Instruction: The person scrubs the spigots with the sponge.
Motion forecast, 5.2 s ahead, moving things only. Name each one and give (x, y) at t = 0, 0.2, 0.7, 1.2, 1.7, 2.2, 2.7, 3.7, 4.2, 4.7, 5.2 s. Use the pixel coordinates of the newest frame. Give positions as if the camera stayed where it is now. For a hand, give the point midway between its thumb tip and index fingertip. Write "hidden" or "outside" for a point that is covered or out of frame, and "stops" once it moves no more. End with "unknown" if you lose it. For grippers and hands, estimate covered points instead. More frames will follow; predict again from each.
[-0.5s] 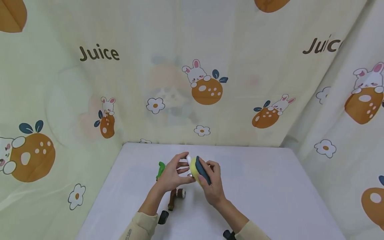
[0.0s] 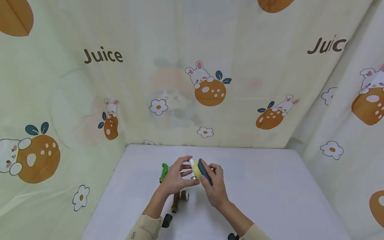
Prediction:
white spigot: (193, 168) (196, 169) (196, 169) (193, 167) (195, 174) (197, 175) (195, 175) (194, 179) stops

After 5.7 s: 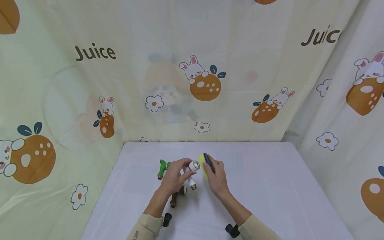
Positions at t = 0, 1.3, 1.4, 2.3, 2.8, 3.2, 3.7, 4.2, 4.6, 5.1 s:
white spigot: (191, 175) (192, 170) (192, 172) (198, 194) stops
green spigot: (163, 167) (163, 167) (163, 167) (163, 167) (163, 167) (163, 167) (163, 167) (166, 165) (167, 166) (181, 158)
yellow and blue sponge: (206, 164) (203, 173) (206, 172) (212, 169) (213, 169) (212, 169) stops
left hand: (201, 165) (200, 162) (201, 164) (210, 188) (198, 169) (184, 164) (179, 164) (179, 164) (178, 163) (188, 154)
right hand: (212, 157) (208, 167) (211, 166) (217, 163) (219, 161) (217, 162) stops

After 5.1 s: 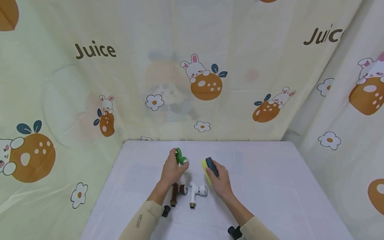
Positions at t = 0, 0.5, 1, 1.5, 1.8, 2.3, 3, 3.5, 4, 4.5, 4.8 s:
green spigot: (181, 157) (192, 161) (193, 162) (193, 161) (193, 161) (199, 171) (199, 169) (194, 165) (193, 160) (195, 160) (199, 168)
left hand: (189, 154) (199, 158) (203, 163) (203, 165) (204, 165) (208, 168) (207, 166) (203, 163) (201, 162) (203, 162) (207, 165)
right hand: (215, 162) (212, 161) (208, 164) (205, 166) (205, 166) (209, 161) (213, 160) (209, 164) (207, 166) (207, 163) (208, 160)

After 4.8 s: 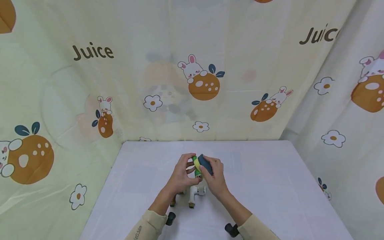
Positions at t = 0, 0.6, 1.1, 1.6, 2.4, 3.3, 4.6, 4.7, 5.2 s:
green spigot: (196, 167) (198, 169) (196, 168) (191, 163) (192, 164) (191, 162) (185, 167) (184, 167) (182, 170)
yellow and blue sponge: (203, 165) (205, 165) (207, 167) (205, 167) (203, 167) (208, 164) (199, 168) (198, 169) (196, 172)
left hand: (206, 165) (206, 167) (205, 166) (200, 161) (201, 163) (199, 159) (198, 166) (197, 167) (197, 171)
right hand: (207, 160) (208, 159) (210, 163) (209, 162) (206, 162) (213, 158) (204, 165) (203, 166) (198, 170)

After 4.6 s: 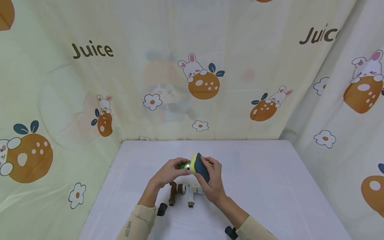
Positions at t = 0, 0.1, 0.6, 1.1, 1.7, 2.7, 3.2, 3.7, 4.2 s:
green spigot: (185, 166) (184, 166) (182, 169) (182, 168) (184, 172) (188, 175) (189, 171) (189, 161) (190, 160)
left hand: (197, 165) (197, 166) (197, 170) (196, 171) (195, 173) (199, 175) (197, 163) stops
right hand: (204, 164) (203, 165) (198, 169) (198, 170) (199, 168) (205, 163) (205, 161) (203, 165) (202, 163)

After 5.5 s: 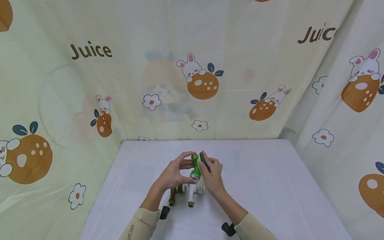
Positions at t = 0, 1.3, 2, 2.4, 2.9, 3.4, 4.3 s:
green spigot: (196, 167) (189, 161) (192, 166) (192, 166) (191, 166) (194, 170) (187, 163)
yellow and blue sponge: (203, 163) (204, 164) (204, 170) (204, 169) (205, 169) (203, 162) (197, 169)
left hand: (203, 165) (195, 159) (198, 164) (198, 164) (198, 167) (203, 166) (198, 162)
right hand: (207, 155) (208, 158) (207, 161) (209, 161) (210, 160) (210, 153) (202, 161)

